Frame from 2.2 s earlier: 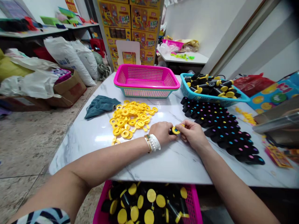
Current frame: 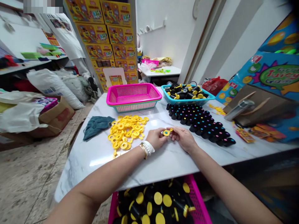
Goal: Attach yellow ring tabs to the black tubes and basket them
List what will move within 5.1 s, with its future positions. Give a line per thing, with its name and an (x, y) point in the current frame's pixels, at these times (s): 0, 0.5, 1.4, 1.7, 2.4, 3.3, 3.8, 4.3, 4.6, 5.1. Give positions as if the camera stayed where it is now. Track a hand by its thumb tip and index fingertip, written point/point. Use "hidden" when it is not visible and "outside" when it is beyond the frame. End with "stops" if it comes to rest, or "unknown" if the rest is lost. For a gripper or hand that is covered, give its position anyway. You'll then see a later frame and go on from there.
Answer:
yellow ring tab: hidden hidden hidden hidden (169, 120) (194, 109) (172, 120) (165, 127) stops
left hand: (168, 138)/(168, 133) (170, 137)/(168, 138) (145, 134)/(146, 132) (147, 134)/(148, 132) (167, 113)/(164, 113) (178, 119)/(172, 116) (164, 131)/(162, 128) (165, 133)/(163, 131) (165, 134)/(163, 131) (165, 125)/(165, 131)
right hand: (171, 129)/(168, 131) (164, 130)/(166, 130) (165, 154)/(163, 150) (162, 123)/(162, 125) (167, 119)/(171, 121) (194, 107)/(194, 106) (173, 120)/(172, 120) (165, 127)/(168, 127) stops

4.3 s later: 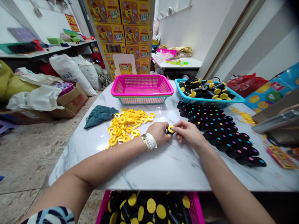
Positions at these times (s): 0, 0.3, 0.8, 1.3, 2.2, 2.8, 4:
left hand: (170, 135)/(169, 132) (170, 136)/(169, 132) (172, 126)/(170, 132) (172, 135)/(173, 134) (173, 135)/(173, 133) (174, 127)/(171, 131) (173, 139)/(171, 134)

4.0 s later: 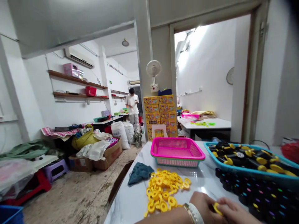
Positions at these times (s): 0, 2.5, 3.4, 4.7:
yellow ring tab: (211, 216) (211, 216) outside outside
left hand: (226, 220)/(221, 212) (220, 159)/(218, 164) outside outside
right hand: (212, 201)/(217, 207) outside outside outside

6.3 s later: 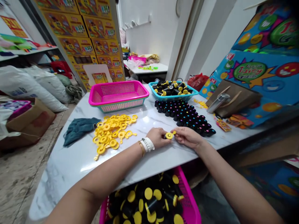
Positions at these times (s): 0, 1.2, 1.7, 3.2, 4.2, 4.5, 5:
black tube: (165, 136) (162, 180) hidden hidden hidden hidden hidden
yellow ring tab: (169, 135) (156, 179) hidden hidden hidden hidden hidden
yellow ring tab: (129, 133) (129, 133) (152, 145) (165, 129) stops
left hand: (173, 142)/(168, 139) (159, 117)/(160, 117) (165, 125)/(161, 121) (168, 135)/(164, 132) (166, 126)/(164, 132) (169, 129)/(166, 129) (171, 131)/(170, 133)
right hand: (174, 132)/(171, 134) (164, 176)/(162, 168) (158, 146)/(157, 147) (166, 128)/(171, 130) (165, 127)/(171, 130) (166, 128)/(170, 130) (171, 126)/(169, 128)

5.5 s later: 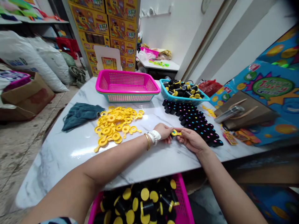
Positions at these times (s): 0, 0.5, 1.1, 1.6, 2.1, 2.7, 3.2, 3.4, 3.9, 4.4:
yellow ring tab: hidden hidden hidden (160, 128) (168, 125) (169, 122) (165, 123) (166, 126) (165, 123) (166, 122)
yellow ring tab: hidden hidden hidden (152, 124) (162, 132) stops
left hand: (174, 127)/(174, 135) (169, 118)/(175, 136) (150, 121)/(150, 118) (154, 121)/(152, 121) (168, 112)/(163, 108) (165, 129)/(163, 125) (166, 128)/(164, 126) (168, 122)/(163, 127) (168, 127)/(164, 123) (169, 128)/(166, 125)
right hand: (179, 131)/(174, 130) (175, 130)/(172, 130) (165, 147)/(162, 143) (168, 122)/(164, 120) (168, 126)/(166, 126) (170, 120)/(167, 120) (165, 120)/(167, 123) (165, 121)/(168, 123) (170, 118)/(169, 120) (164, 122)/(166, 122)

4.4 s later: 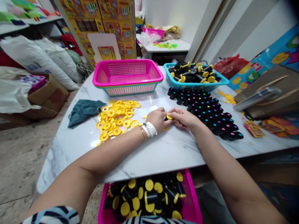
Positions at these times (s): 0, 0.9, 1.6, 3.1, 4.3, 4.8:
black tube: (167, 118) (173, 172) hidden hidden hidden hidden
yellow ring tab: (170, 116) (175, 167) hidden hidden hidden hidden
black tube: hidden hidden (171, 96) (168, 122) hidden hidden
yellow ring tab: (165, 129) (165, 129) (160, 133) (172, 121) hidden hidden
yellow ring tab: hidden hidden hidden (147, 117) (147, 117) (166, 112)
left hand: (174, 122)/(170, 119) (167, 116)/(164, 110) (172, 102)/(169, 100) (174, 126)/(174, 125) (167, 97)/(166, 93) (167, 102)/(165, 99)
right hand: (167, 116)/(170, 116) (176, 180)/(171, 168) (163, 134)/(162, 137) (171, 118)/(175, 119) (157, 118)/(158, 115) (167, 114)/(166, 114)

